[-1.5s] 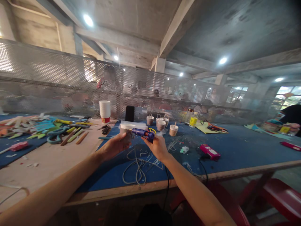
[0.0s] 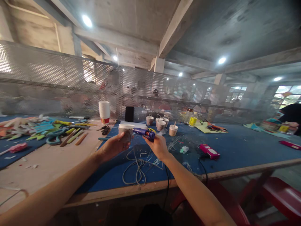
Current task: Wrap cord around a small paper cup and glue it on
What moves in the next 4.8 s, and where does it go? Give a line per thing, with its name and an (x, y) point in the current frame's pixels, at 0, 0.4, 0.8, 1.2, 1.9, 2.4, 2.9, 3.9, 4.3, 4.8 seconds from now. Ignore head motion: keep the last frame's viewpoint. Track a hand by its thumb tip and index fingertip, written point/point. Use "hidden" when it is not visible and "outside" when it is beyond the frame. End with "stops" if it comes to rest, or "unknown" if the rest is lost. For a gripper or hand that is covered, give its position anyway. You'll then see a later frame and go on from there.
blue hot glue gun: (146, 134) (146, 134) (146, 133) (147, 133) (148, 132) (153, 132) (153, 141) (158, 140) stops
left hand: (125, 135)/(131, 132) (125, 135)/(130, 132) (125, 134)/(131, 132) (124, 134)/(131, 132) (123, 132)/(131, 132) (124, 134)/(130, 132) (126, 135)/(130, 133) (133, 138)/(137, 136) stops
right hand: (144, 138)/(146, 134) (144, 138)/(146, 136) (144, 137)/(146, 135) (144, 137)/(146, 134) (145, 135)/(146, 137) (152, 135)/(153, 139) (153, 137)/(155, 138) (137, 134)/(138, 136) (138, 132)/(139, 135) (139, 132)/(140, 135)

